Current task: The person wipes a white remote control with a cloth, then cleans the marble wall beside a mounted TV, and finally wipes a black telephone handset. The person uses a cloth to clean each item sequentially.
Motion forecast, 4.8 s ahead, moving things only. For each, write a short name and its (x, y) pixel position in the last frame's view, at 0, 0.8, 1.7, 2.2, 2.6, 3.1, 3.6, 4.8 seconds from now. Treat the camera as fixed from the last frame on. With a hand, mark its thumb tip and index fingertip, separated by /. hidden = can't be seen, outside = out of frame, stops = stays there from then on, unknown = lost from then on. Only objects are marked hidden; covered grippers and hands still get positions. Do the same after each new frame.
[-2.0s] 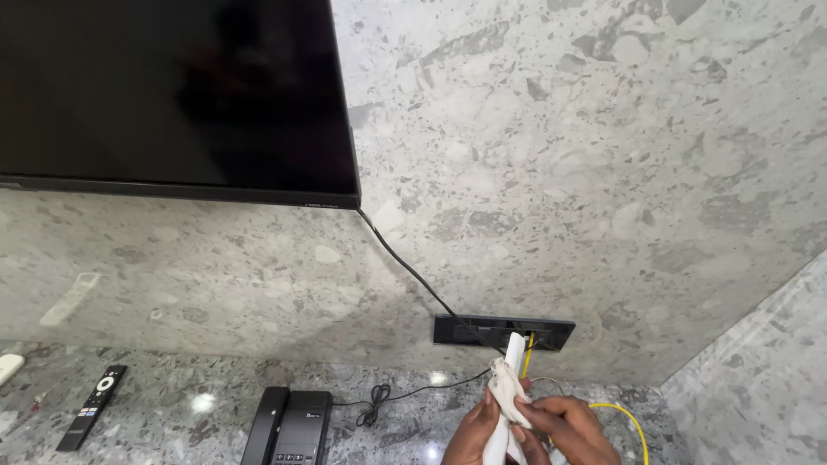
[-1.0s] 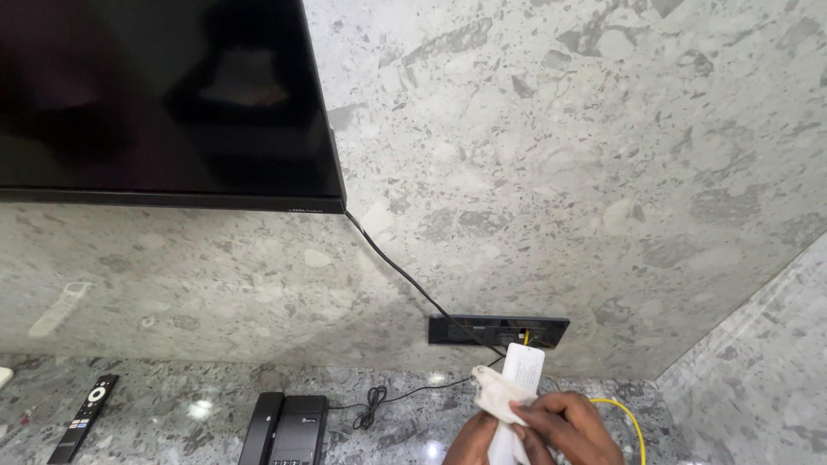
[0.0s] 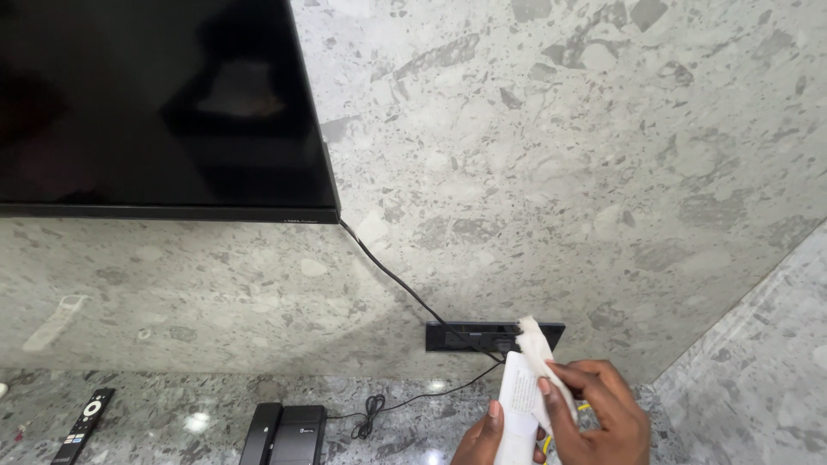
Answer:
white remote control: (519, 413) (510, 410) (488, 366) (511, 362) (491, 361) (491, 354) (506, 396) (502, 394)
white cloth: (543, 364) (500, 389) (487, 409) (502, 369) (511, 387) (501, 378) (510, 344) (498, 393)
left hand: (487, 405)/(528, 405) (479, 400)/(512, 391) (456, 357)/(503, 364) (491, 359)/(522, 353) (459, 351)/(500, 346) (466, 346)/(496, 344) (486, 369)/(516, 366) (471, 387)/(505, 376)
right hand: (546, 384)/(551, 365) (513, 422)/(513, 400) (497, 448)/(490, 424) (508, 404)/(508, 377) (519, 412)/(522, 391) (516, 414)/(514, 389) (527, 374)/(526, 350) (508, 430)/(506, 407)

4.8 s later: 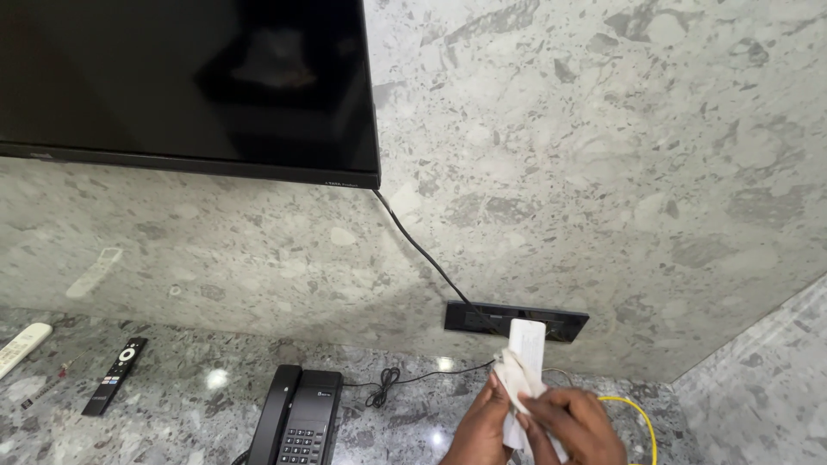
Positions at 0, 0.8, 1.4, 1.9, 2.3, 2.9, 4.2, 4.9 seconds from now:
white remote control: (521, 385) (523, 396) (533, 407) (514, 385) (522, 397) (513, 403) (503, 414) (512, 414)
white cloth: (518, 382) (515, 360) (535, 363) (508, 420) (539, 398) (525, 392) hidden (493, 402)
left hand: (490, 374)/(525, 368) (500, 391)/(520, 372) (516, 403)/(534, 381) (493, 385)/(513, 368) (494, 393)/(523, 381) (487, 392)/(513, 389) (476, 401)/(512, 404) (487, 407)/(511, 402)
right hand: (525, 420)/(526, 397) (528, 403)/(526, 386) (542, 401)/(544, 379) (510, 447)/(515, 439) (540, 424)/(542, 406) (527, 423)/(529, 404) unknown

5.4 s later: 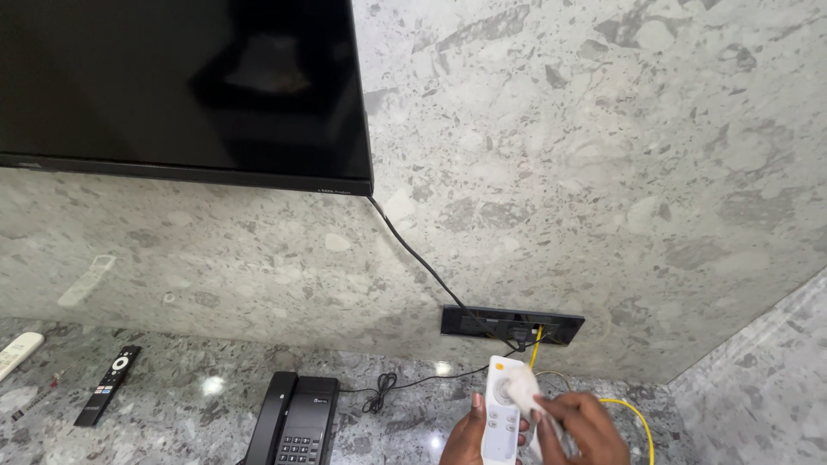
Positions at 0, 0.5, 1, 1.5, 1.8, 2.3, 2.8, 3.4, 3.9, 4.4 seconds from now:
white remote control: (503, 413) (493, 406) (492, 403) (483, 380) (479, 378) (481, 377) (485, 374) (491, 378) (491, 376) (502, 382)
white cloth: (523, 393) (483, 426) (487, 442) (487, 413) (504, 412) (494, 409) (499, 407) (502, 406) (487, 411) (487, 354)
left hand: (472, 397)/(511, 400) (463, 394)/(499, 394) (459, 391)/(497, 391) (453, 373)/(490, 369) (449, 369)/(485, 362) (451, 369)/(487, 363) (455, 367)/(492, 360) (459, 369)/(497, 364) (466, 375)/(501, 368) (475, 370)/(509, 363)
right hand: (536, 418)/(537, 401) (500, 449)/(496, 432) outside/(505, 449) (501, 447)/(497, 429) (510, 444)/(505, 424) (501, 446)/(496, 427) (511, 445)/(503, 422) (510, 441)/(503, 418) (504, 448)/(490, 424) (501, 378)/(492, 361)

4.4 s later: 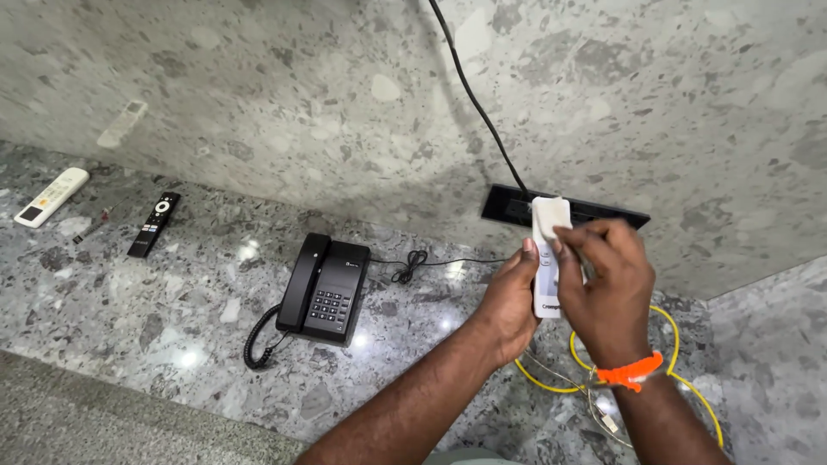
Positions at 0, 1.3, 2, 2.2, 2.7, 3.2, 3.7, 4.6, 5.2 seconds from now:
white remote control: (549, 258) (558, 176) (579, 143) (581, 147) (561, 163) (565, 170) (582, 189) (589, 177) (583, 165)
white cloth: (553, 223) (571, 172) (621, 125) (626, 96) (574, 168) (578, 159) (621, 118) (629, 96) (605, 124)
left hand: (524, 243)/(561, 241) (531, 157)/(568, 162) (548, 122)/(589, 122) (559, 125)/(597, 125) (532, 146)/(571, 152) (538, 150)/(573, 152) (558, 164)/(591, 167) (567, 152)/(596, 149) (555, 142)/(591, 142)
right hand: (562, 251)/(558, 232) (568, 205)/(571, 184) (615, 167)/(621, 144) (612, 140)/(618, 117) (574, 201)/(576, 180) (572, 195)/(573, 174) (618, 155)/(620, 136) (628, 132)/(631, 117) (624, 147)/(628, 131)

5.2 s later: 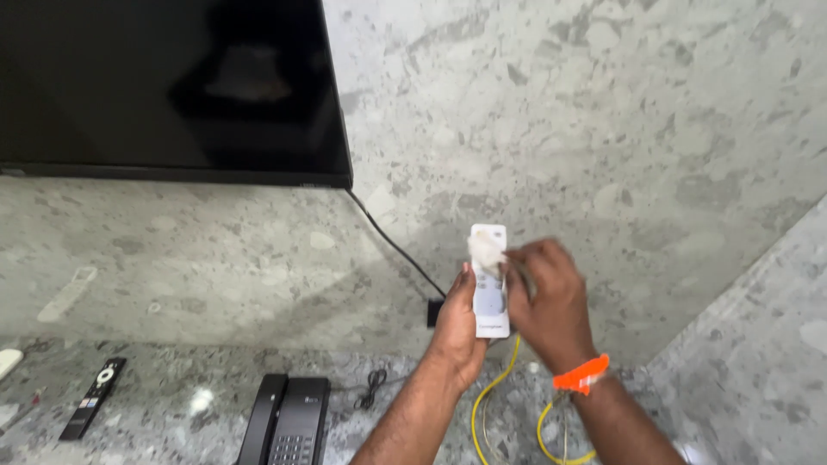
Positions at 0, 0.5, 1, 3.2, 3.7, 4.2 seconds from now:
white remote control: (490, 282) (464, 289) (466, 344) (500, 455) stops
white cloth: (487, 253) (464, 319) (496, 387) hidden outside outside
left hand: (464, 268)/(494, 261) (435, 280)/(471, 279) (445, 332)/(475, 330) outside/(435, 464) outside outside
right hand: (507, 268)/(505, 255) (470, 357)/(466, 339) (502, 400)/(500, 392) unknown

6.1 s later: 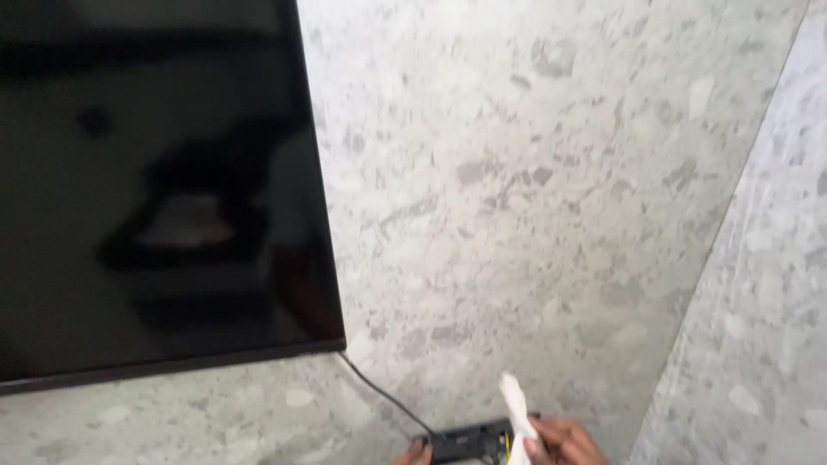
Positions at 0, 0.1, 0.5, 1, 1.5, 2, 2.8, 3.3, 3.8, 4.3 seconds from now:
white cloth: (518, 416) (517, 389) (518, 242) (489, 202) (472, 181) (541, 161) (572, 162) (573, 160) (563, 188) (554, 162)
right hand: (529, 443)/(530, 426) (532, 412)/(533, 395) (529, 266)/(530, 245) (488, 221)/(487, 207) (476, 206)/(472, 183) (535, 182)/(535, 159) (565, 188)/(568, 168) (565, 186)/(568, 165) (562, 212)/(563, 193) (550, 188)/(552, 168)

